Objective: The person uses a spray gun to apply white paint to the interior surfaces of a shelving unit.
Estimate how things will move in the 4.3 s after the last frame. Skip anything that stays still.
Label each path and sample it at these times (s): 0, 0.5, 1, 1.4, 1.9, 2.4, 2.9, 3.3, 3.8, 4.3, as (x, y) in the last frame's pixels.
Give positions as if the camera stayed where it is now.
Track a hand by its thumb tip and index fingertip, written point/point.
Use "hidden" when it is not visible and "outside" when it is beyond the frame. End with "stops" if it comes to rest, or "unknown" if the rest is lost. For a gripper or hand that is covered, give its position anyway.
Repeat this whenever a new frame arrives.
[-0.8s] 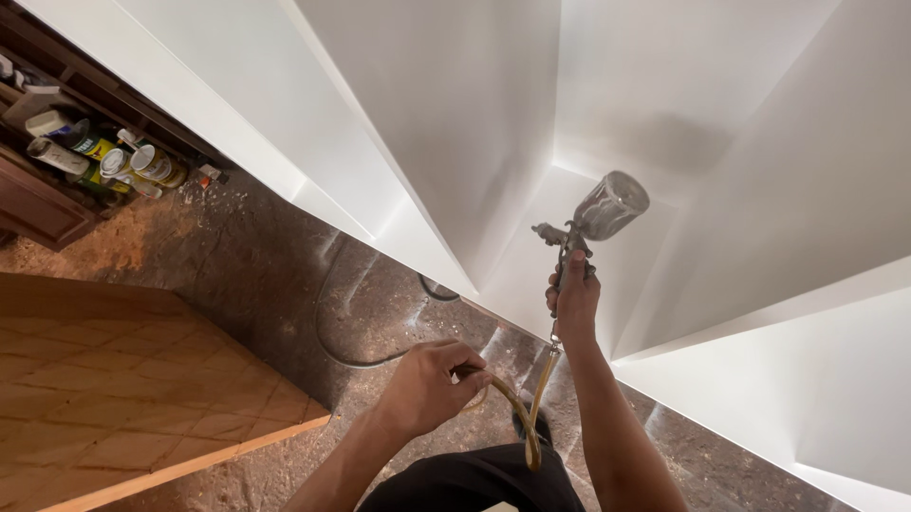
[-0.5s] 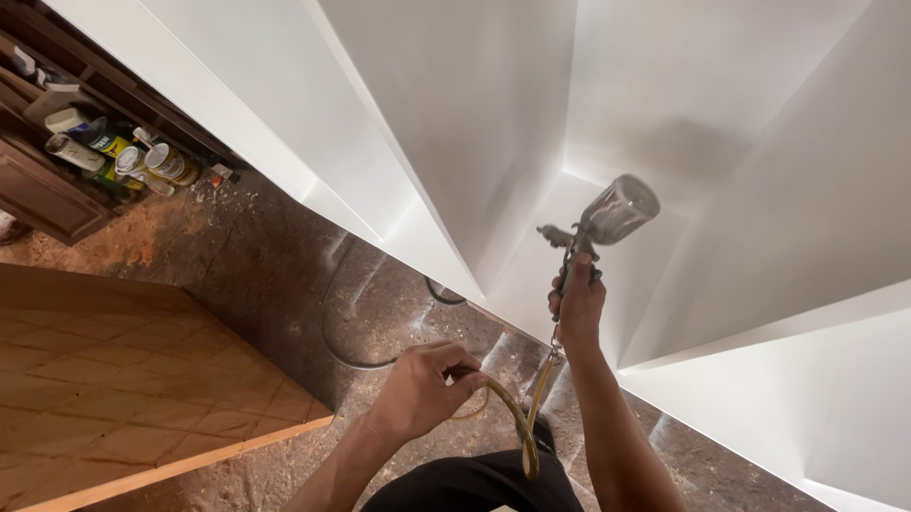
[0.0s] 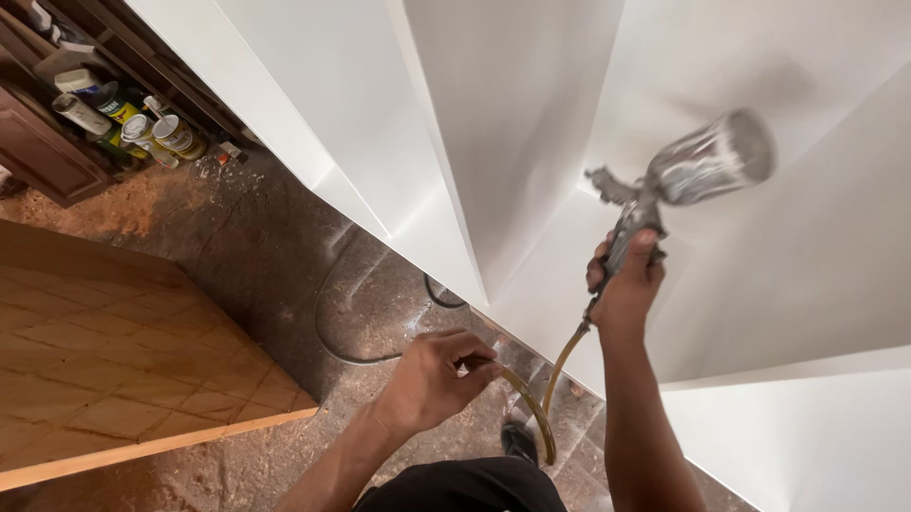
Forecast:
metal paint spray gun: (649, 193) (606, 249) (620, 223) (616, 215) (649, 130) (718, 49) (584, 277) (665, 402) outside outside
yellow air hose: (521, 390) (518, 390) (520, 366) (522, 363) (523, 362) (528, 399) (507, 472) outside outside outside
left hand: (493, 368)/(490, 363) (505, 377)/(494, 376) (503, 359)/(494, 354) (505, 353)/(497, 348) (505, 355)/(500, 347) (509, 397)/(504, 388) (485, 460)/(477, 453) outside outside outside
right hand: (652, 235)/(613, 243) (604, 257)/(582, 277) (621, 229)/(598, 246) (616, 219)/(594, 240) (654, 144)/(617, 172) (733, 86)/(656, 129) (581, 306)/(565, 329) outside/(629, 444) outside outside

